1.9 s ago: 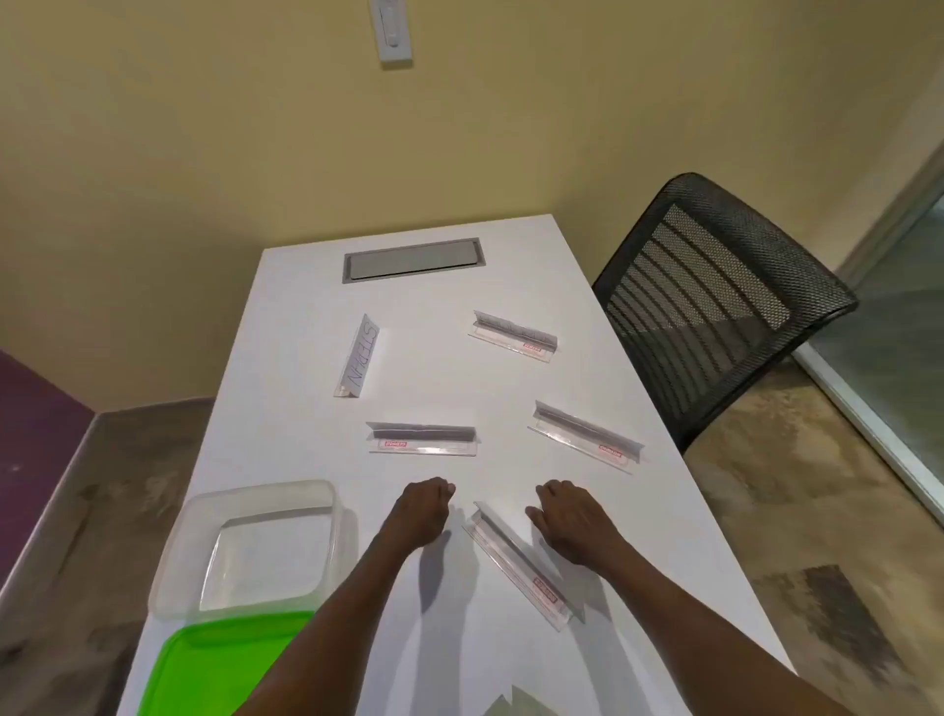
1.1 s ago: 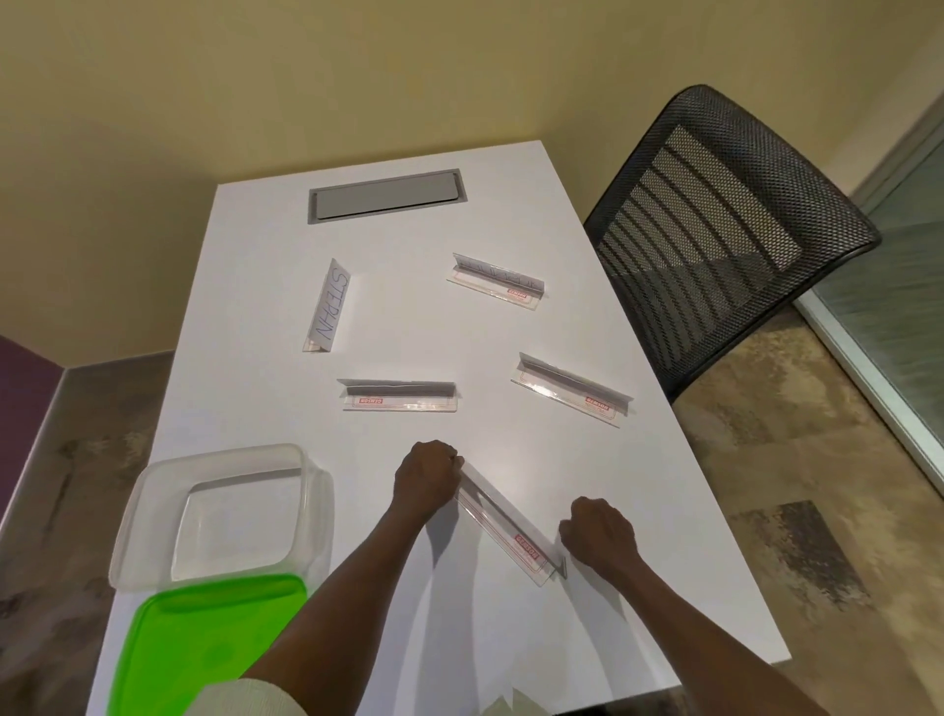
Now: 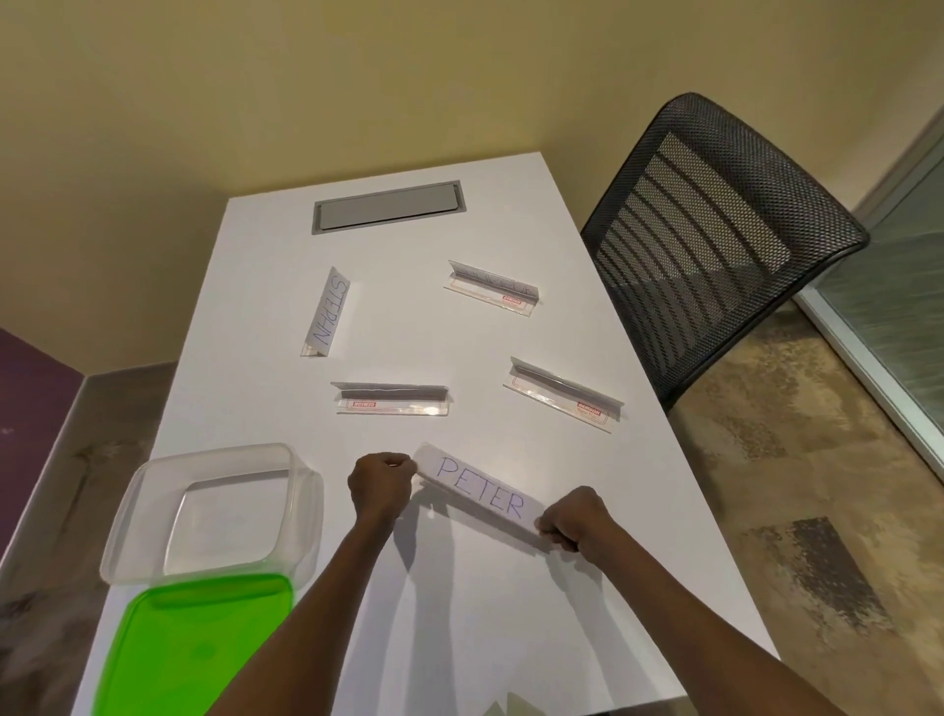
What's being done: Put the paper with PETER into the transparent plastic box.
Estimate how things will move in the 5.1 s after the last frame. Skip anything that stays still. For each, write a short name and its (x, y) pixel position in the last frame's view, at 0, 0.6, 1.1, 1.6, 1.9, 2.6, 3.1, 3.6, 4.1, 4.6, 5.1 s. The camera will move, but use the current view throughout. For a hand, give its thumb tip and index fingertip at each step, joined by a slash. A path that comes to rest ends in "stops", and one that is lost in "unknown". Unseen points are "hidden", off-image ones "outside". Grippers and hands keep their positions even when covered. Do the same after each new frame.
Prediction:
PETER name card: (481, 490) (473, 467) (473, 475) (473, 475) (473, 473) (475, 475) (477, 476) (477, 475) (454, 458) (368, 461) (238, 497)
left hand: (411, 467)/(417, 469) (404, 488)/(403, 485) (404, 513)/(415, 495) (407, 511)/(421, 513) (400, 513)/(400, 522) (415, 513)/(417, 479) (420, 475)/(424, 464) (417, 477)/(423, 461) (385, 458)/(391, 432) (276, 469)/(289, 438) (141, 521)/(154, 481)
right hand: (543, 536)/(550, 534) (546, 475)/(541, 465) (542, 471)/(537, 466) (540, 479)/(537, 473) (543, 477)/(538, 469) (541, 477)/(530, 457) (544, 480)/(533, 457) (544, 480)/(531, 461) (513, 458)/(499, 433) (427, 467)/(416, 436) (295, 500)/(302, 482)

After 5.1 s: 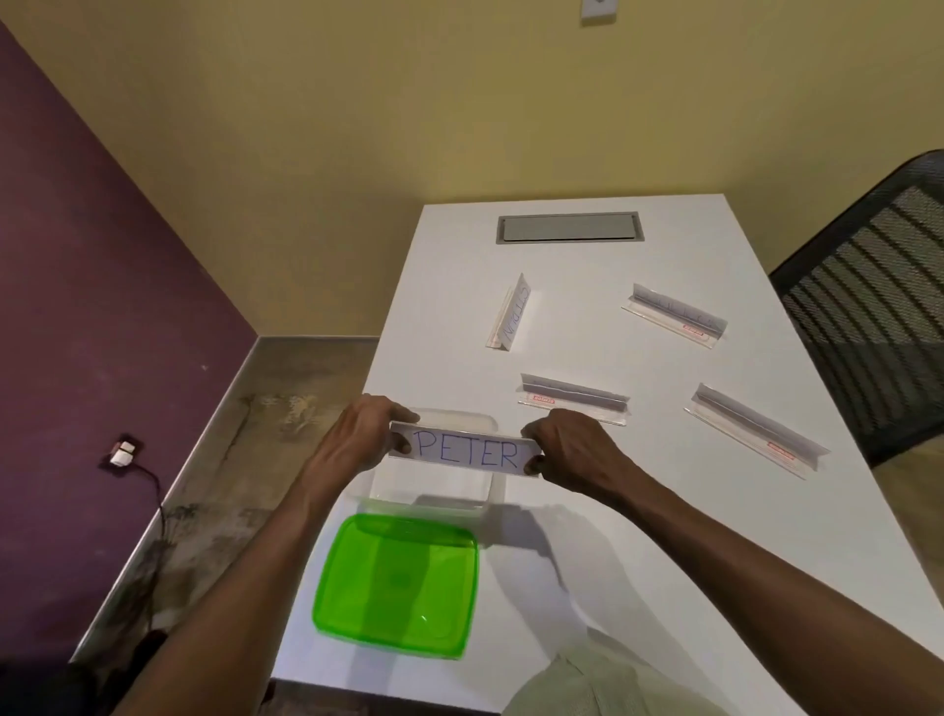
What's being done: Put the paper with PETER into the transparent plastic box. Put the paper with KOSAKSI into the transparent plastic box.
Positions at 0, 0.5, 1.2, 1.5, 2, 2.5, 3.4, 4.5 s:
PETER name card: (465, 450) (419, 461) (426, 491) (425, 497) (425, 500) (444, 509) stops
left hand: (401, 450)/(410, 420) (360, 456)/(372, 429) (365, 475)/(375, 471) (371, 471)/(379, 471) (371, 475)/(379, 474) (400, 461)/(390, 459) (483, 372)/(485, 383) (526, 359)/(518, 361)
right hand: (534, 461)/(539, 448) (476, 469)/(484, 458) (485, 482)/(480, 479) (483, 488)/(476, 485) (458, 469)/(464, 482) (441, 460)/(462, 453) (607, 417)/(620, 429) (633, 393)/(635, 402)

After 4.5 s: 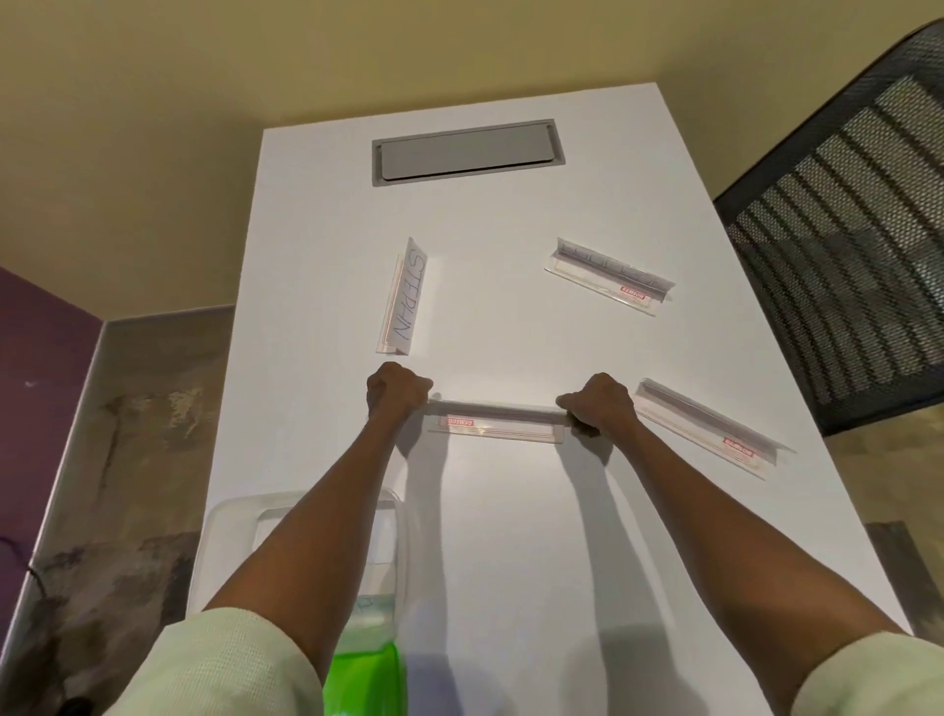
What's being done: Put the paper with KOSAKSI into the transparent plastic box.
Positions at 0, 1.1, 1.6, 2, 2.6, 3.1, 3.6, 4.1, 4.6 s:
KOSAKSI name card: (497, 421) (508, 389) (515, 391) (517, 400) (519, 415) (518, 414) (517, 415) (518, 416) (511, 417)
left hand: (428, 379)/(416, 388) (429, 405)/(427, 395) (432, 412)/(439, 402) (435, 419)/(444, 412) (440, 436)/(450, 430) (428, 414)/(432, 396) (450, 430)/(451, 394) (452, 421)/(456, 402) (441, 422)/(444, 394)
right hand: (570, 408)/(574, 423) (592, 397)/(594, 398) (591, 402)/(587, 400) (591, 409)/(588, 413) (588, 427)/(585, 430) (604, 404)/(596, 396) (588, 418)/(578, 383) (588, 413)/(575, 394) (576, 410)/(570, 388)

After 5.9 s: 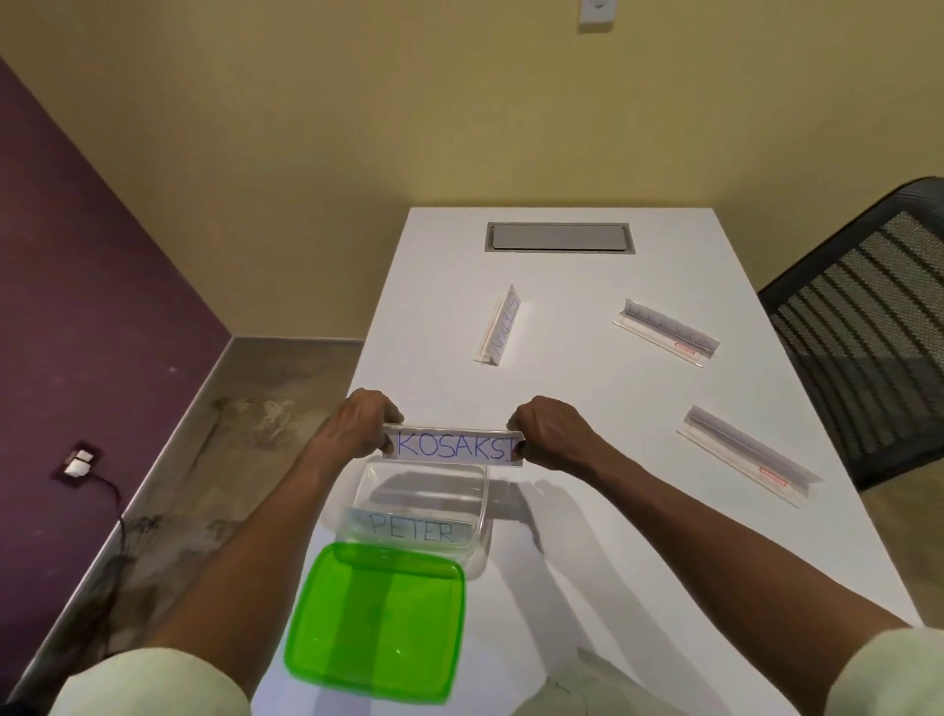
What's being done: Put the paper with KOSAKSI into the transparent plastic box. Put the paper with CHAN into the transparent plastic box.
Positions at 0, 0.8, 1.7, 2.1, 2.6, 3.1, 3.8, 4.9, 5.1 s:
KOSAKSI name card: (453, 444) (410, 463) (413, 476) (411, 479) (413, 477) (423, 480) stops
left hand: (391, 456)/(395, 420) (349, 463)/(360, 439) (362, 455)/(367, 460) (370, 460)/(373, 473) (356, 492)/(369, 484) (370, 448)/(371, 459) (452, 431)/(457, 439) (624, 405)/(629, 412) (646, 403)/(656, 414)
right hand: (527, 444)/(533, 440) (482, 456)/(481, 453) (463, 461)/(460, 478) (457, 459)/(452, 477) (457, 460)/(451, 477) (472, 462)/(463, 473) (565, 451)/(565, 460) (767, 446)/(771, 453) (806, 446)/(817, 449)

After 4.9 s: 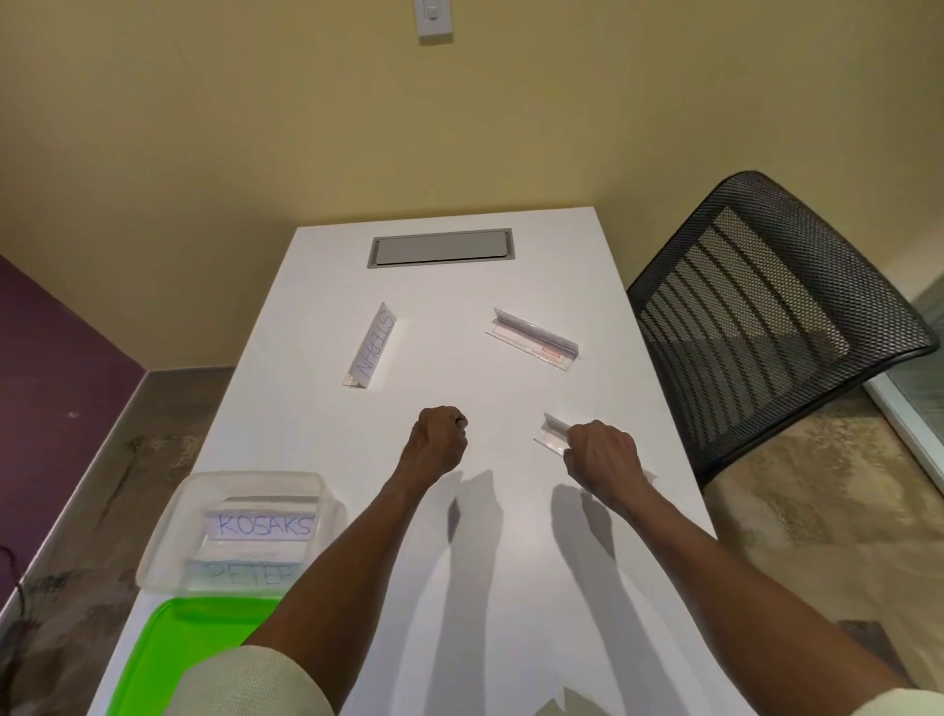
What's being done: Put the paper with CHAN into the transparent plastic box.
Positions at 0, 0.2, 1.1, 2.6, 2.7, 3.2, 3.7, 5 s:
CHAN name card: (563, 435) (563, 435) (599, 456) (550, 421) (543, 419) (529, 425) (533, 436) (535, 444)
left hand: (450, 426)/(461, 431) (477, 421)/(489, 430) (543, 389)/(538, 414) (487, 417)/(490, 426) (477, 419)/(481, 431) (467, 434)/(472, 437) (473, 441)/(478, 447) (462, 428)/(470, 426)
right hand: (587, 453)/(587, 460) (625, 449)/(625, 453) (667, 463)/(669, 474) (619, 431)/(624, 433) (614, 432)/(614, 432) (594, 431)/(590, 429) (594, 445)/(593, 448) (604, 451)/(606, 431)

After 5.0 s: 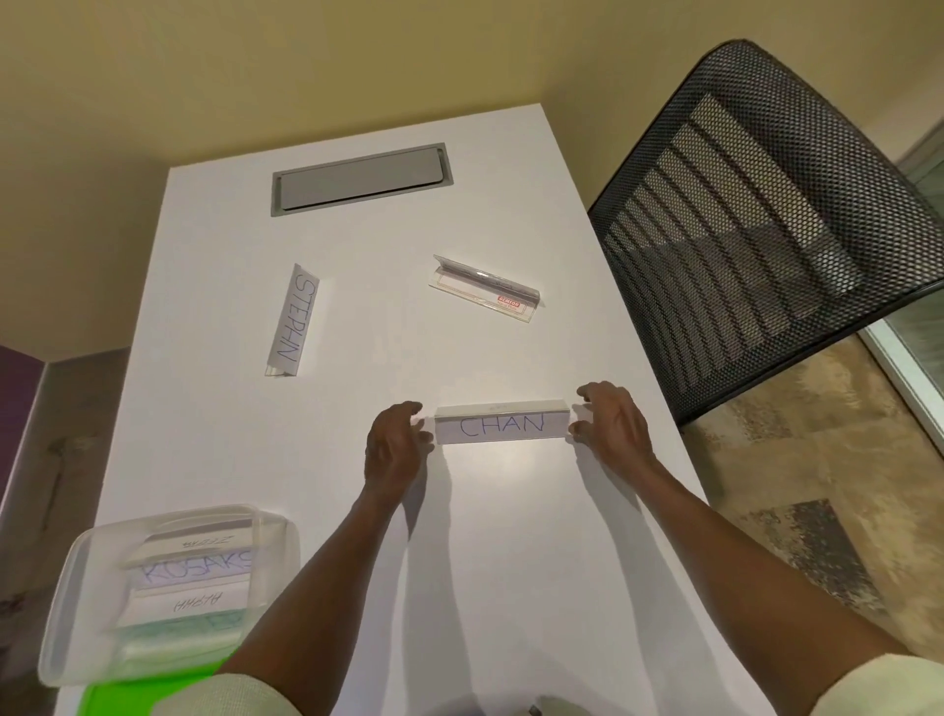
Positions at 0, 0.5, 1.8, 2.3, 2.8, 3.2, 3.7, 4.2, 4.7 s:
CHAN name card: (501, 422) (505, 422) (449, 436) (336, 475) (203, 545) (142, 582) (123, 607) (143, 616) (161, 626)
left hand: (414, 419)/(423, 413) (448, 438)/(453, 406) (362, 434)/(382, 411) (236, 485)/(259, 450) (64, 563)/(121, 523) (11, 607)/(60, 565) (6, 605)/(52, 580) (60, 632)/(89, 588) (76, 627)/(111, 598)
right hand: (579, 421)/(580, 397) (563, 425)/(556, 401) (522, 423)/(514, 405) (418, 464)/(412, 439) (293, 529)/(294, 511) (233, 566)/(235, 537) (203, 598)/(207, 575) (209, 588)/(209, 579) (205, 583)/(211, 585)

